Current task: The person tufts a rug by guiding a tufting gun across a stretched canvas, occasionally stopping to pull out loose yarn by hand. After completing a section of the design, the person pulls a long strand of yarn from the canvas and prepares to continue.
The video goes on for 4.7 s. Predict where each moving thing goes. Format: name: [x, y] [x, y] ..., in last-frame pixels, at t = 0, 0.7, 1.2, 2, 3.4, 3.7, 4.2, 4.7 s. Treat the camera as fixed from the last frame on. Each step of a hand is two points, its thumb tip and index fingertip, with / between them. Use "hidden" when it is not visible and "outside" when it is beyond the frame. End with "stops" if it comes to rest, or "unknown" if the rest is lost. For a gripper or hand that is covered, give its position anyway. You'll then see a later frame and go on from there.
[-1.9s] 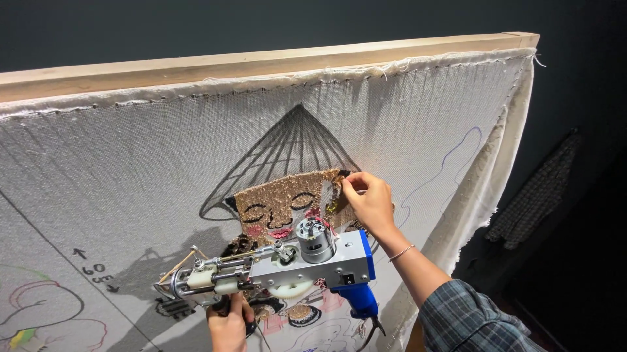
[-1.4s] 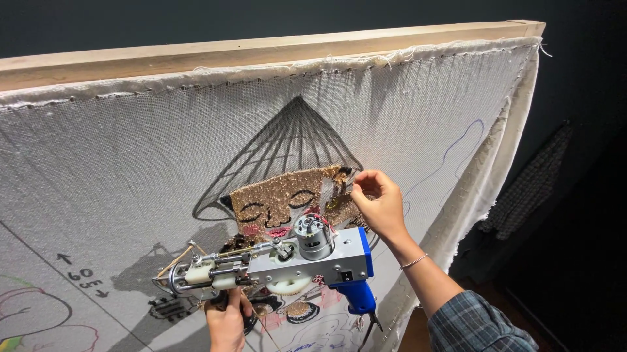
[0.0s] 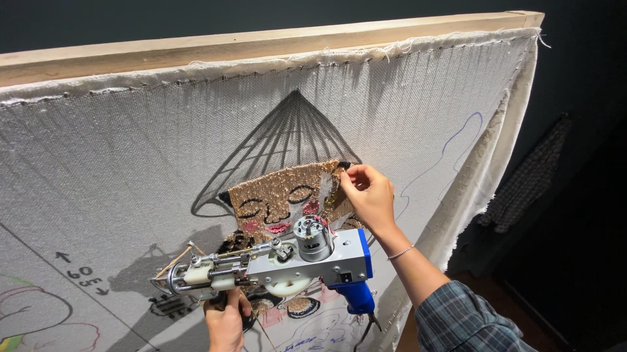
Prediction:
silver and blue tufting gun: [283, 267] [286, 268] [286, 267] [291, 267] [299, 267] stops
right hand: [343, 176]/[346, 174] [353, 182]/[357, 176] [360, 177]/[361, 179] [360, 176]/[362, 177] [348, 178]/[350, 178] [360, 187]/[363, 189] [343, 175]/[350, 173] [351, 186]/[357, 184]

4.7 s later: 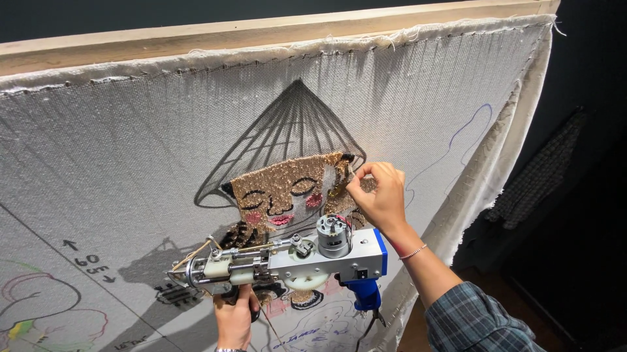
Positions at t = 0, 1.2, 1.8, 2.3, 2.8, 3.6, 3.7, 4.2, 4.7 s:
silver and blue tufting gun: [302, 263] [300, 263] [302, 264] [300, 262] [298, 261] [296, 272] [292, 276] [294, 285] [307, 285]
left hand: [248, 281]/[244, 278] [250, 283]/[250, 285] [254, 290]/[253, 291] [254, 291]/[255, 290] [252, 291]/[255, 293] [247, 299]/[251, 305] [244, 302]/[248, 307] [246, 306]/[249, 306] [257, 307]/[260, 311]
right hand: [353, 180]/[360, 178] [359, 194]/[363, 193] [348, 166]/[352, 168] [344, 176]/[349, 175] [351, 182]/[355, 182] [350, 200]/[352, 203] [354, 208]/[359, 217] [357, 225]/[357, 214] [379, 244]/[369, 225]

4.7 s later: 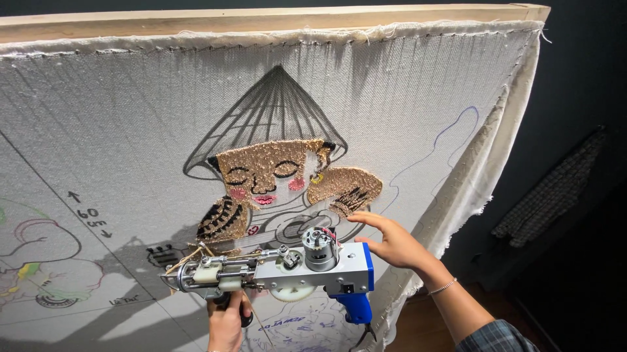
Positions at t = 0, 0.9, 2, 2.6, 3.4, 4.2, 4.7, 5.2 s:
silver and blue tufting gun: [290, 274] [347, 267] [456, 253] [446, 246] [403, 240] [403, 242] [400, 242] [396, 241]
left hand: [240, 288]/[242, 292] [283, 270]/[280, 268] [390, 225]/[388, 228] [386, 225]/[382, 225] [359, 212]/[358, 214] [356, 212]/[352, 208] stops
right hand: [357, 239]/[350, 220] [378, 306]/[376, 309] [465, 295]/[459, 290] [453, 288]/[449, 285] [407, 284]/[413, 279] [398, 285]/[401, 297] [396, 284]/[399, 289] [397, 286]/[401, 286]

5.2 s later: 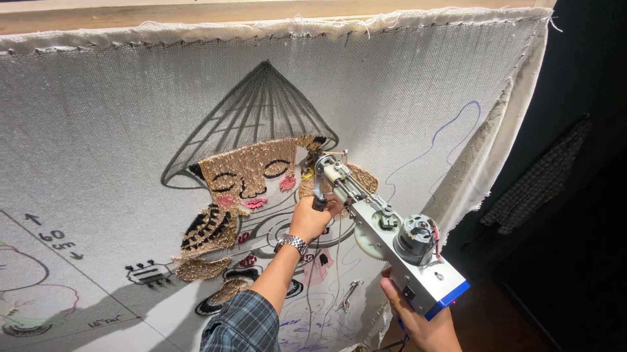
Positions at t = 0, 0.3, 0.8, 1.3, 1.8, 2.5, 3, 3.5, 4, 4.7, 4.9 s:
silver and blue tufting gun: [382, 236] [371, 231] [369, 230] [371, 227] [378, 231] [379, 231] [430, 240] [457, 246] [463, 242] stops
left hand: [340, 206]/[335, 205] [340, 205]/[338, 203] [338, 208]/[336, 206] [341, 208]/[336, 205] [342, 208]/[336, 206] [344, 204]/[339, 198] [364, 216]/[365, 216] [371, 215]/[358, 211] [325, 171]/[320, 166] [327, 183]/[316, 181] [330, 166]/[320, 160]
right hand: [386, 283]/[390, 282] [380, 287]/[389, 267] [384, 294]/[386, 274] [379, 283]/[389, 266] [379, 287]/[391, 276] [377, 280]/[382, 292] [439, 294]/[430, 280] [464, 298]/[445, 279] [472, 294]/[451, 274] stops

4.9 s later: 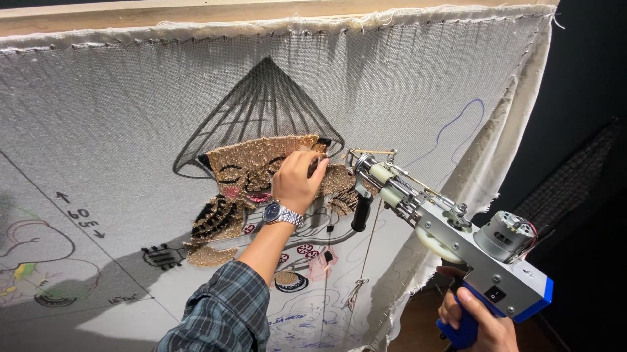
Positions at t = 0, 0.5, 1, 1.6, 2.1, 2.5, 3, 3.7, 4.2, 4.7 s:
left hand: [326, 163]/[317, 156] [323, 155]/[319, 158] [321, 166]/[312, 164] [310, 157]/[308, 157] [322, 161]/[318, 153] [316, 165]/[312, 164] [318, 158]/[317, 153] [323, 153]/[319, 145] [309, 151]/[306, 151] [326, 152]/[320, 146]

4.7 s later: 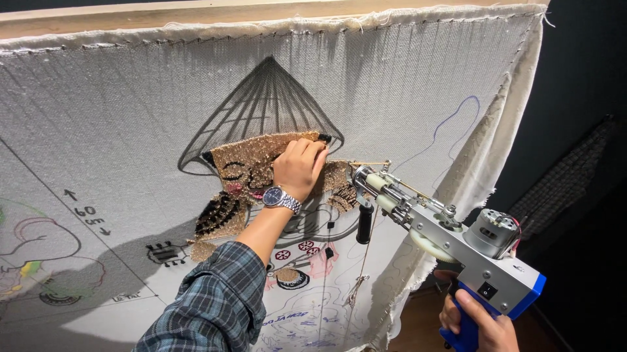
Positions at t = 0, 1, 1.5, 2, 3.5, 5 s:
silver and blue tufting gun: [445, 240] [428, 236] [424, 229] [419, 228] [377, 221] [384, 223]
left hand: [327, 152]/[322, 147] [358, 222]/[352, 204] [364, 214]/[358, 218] [362, 215]/[357, 219] [334, 194]/[327, 198] [334, 195]/[328, 197]
right hand: [458, 290]/[442, 276] [442, 286]/[422, 272] [435, 280]/[416, 268] [430, 275]/[410, 263] [369, 269]/[367, 268] [376, 271]/[370, 265]

